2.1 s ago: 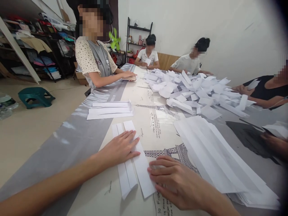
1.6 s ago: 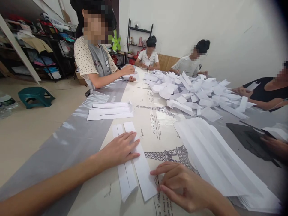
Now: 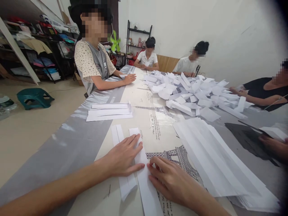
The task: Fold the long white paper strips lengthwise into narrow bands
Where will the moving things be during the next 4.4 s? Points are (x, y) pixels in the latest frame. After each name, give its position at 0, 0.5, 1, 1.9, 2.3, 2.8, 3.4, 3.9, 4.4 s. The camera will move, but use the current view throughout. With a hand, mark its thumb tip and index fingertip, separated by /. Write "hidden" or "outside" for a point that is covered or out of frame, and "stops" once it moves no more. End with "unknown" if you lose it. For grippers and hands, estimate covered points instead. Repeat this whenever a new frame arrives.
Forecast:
long white folded paper strip: (144, 174) (143, 172) (144, 171) (141, 170) (146, 177) (144, 179) (144, 180) (140, 169) (136, 162)
left hand: (145, 166)/(143, 145) (144, 156)/(143, 136) (144, 156)/(141, 136) (142, 159)/(139, 137) (150, 175)/(149, 144) (149, 176)/(148, 143) (147, 175)/(147, 142) (140, 153)/(139, 133) (132, 144)/(129, 128)
right hand: (153, 175)/(149, 173) (153, 175)/(149, 172) (155, 183)/(154, 184) (154, 171)/(144, 166) (151, 164)/(145, 156) (152, 168)/(146, 167) (150, 167)/(148, 169) (152, 176)/(145, 175) (155, 188)/(151, 187)

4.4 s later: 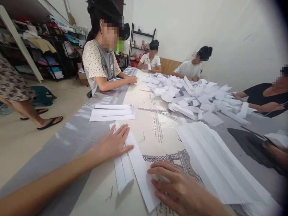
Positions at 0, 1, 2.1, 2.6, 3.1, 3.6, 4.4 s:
long white folded paper strip: (138, 164) (138, 164) (150, 157) stops
left hand: (134, 146)/(131, 129) (133, 145)/(130, 129) (137, 153)/(134, 151) (136, 146)/(137, 148) (136, 142)/(136, 146) (137, 147)/(137, 148) (138, 143)/(135, 146)
right hand: (158, 192)/(153, 191) (164, 206)/(173, 215) (163, 171)/(158, 164) (167, 161)/(157, 155) (165, 163)/(154, 156) (165, 164)/(161, 166) (167, 159)/(158, 152)

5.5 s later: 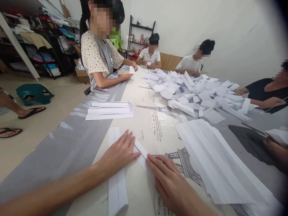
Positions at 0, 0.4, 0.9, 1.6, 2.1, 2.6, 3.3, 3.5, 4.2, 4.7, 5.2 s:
long white folded paper strip: (144, 156) (144, 159) (144, 160) (136, 171) (136, 171) (135, 170) (135, 169) (135, 168) (135, 168) (135, 170) (136, 163)
left hand: (139, 152)/(136, 139) (139, 153)/(134, 138) (139, 153)/(135, 139) (138, 147)/(135, 136) (140, 156)/(137, 135) (140, 156)/(136, 135) (140, 155)/(137, 129) (139, 154)/(137, 130) (135, 137)/(135, 133) (139, 157)/(137, 138) (141, 157)/(139, 135)
right hand: (163, 176)/(146, 160) (156, 181)/(146, 164) (157, 182)/(147, 163) (147, 189)/(139, 171) (146, 202)/(138, 181) (146, 202)/(139, 184) (146, 203)/(138, 184) (146, 203)/(138, 184) (144, 204)/(137, 185) (144, 204)/(137, 183) outside/(138, 178)

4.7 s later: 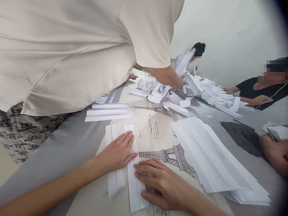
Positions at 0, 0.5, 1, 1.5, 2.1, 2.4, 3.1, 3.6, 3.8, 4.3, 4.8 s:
long white folded paper strip: (133, 166) (134, 160) stops
left hand: (137, 154)/(135, 137) (139, 153)/(137, 134) (138, 151)/(136, 131) stops
right hand: (142, 195)/(136, 177) (145, 210)/(136, 172) (156, 191)/(140, 172) (149, 181)/(136, 178) (147, 174)/(144, 175) (149, 179)/(148, 190) (146, 191)/(151, 201) (151, 184)/(154, 195) (152, 185)/(149, 191) (146, 194)/(139, 193) (152, 180)/(144, 177)

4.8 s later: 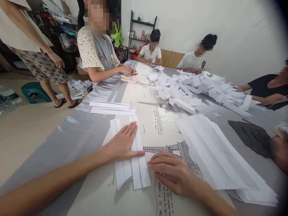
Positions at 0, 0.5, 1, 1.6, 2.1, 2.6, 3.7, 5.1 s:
right hand: (155, 174)/(148, 171) (148, 178)/(144, 180) (151, 187)/(142, 187) (149, 179)/(145, 184) (151, 182)/(143, 181) (153, 198)/(141, 180) (145, 200)/(139, 194) (152, 196)/(141, 192)

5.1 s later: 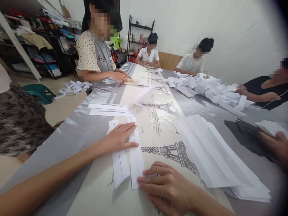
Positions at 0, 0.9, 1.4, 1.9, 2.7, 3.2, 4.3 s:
long white folded paper strip: (135, 152) (139, 161) (139, 161) (140, 161) (150, 157) (150, 147) (151, 146)
left hand: (139, 145)/(138, 126) (141, 148)/(138, 131) (140, 147)/(136, 126) (141, 147)/(140, 137) (136, 146)/(137, 147) (133, 140)/(134, 148) (135, 154)/(144, 144)
right hand: (150, 195)/(139, 191) (149, 176)/(140, 171) (146, 192)/(140, 174) (147, 177)/(140, 176) (161, 155)/(159, 157) (165, 155)/(160, 161) (163, 153)/(158, 148)

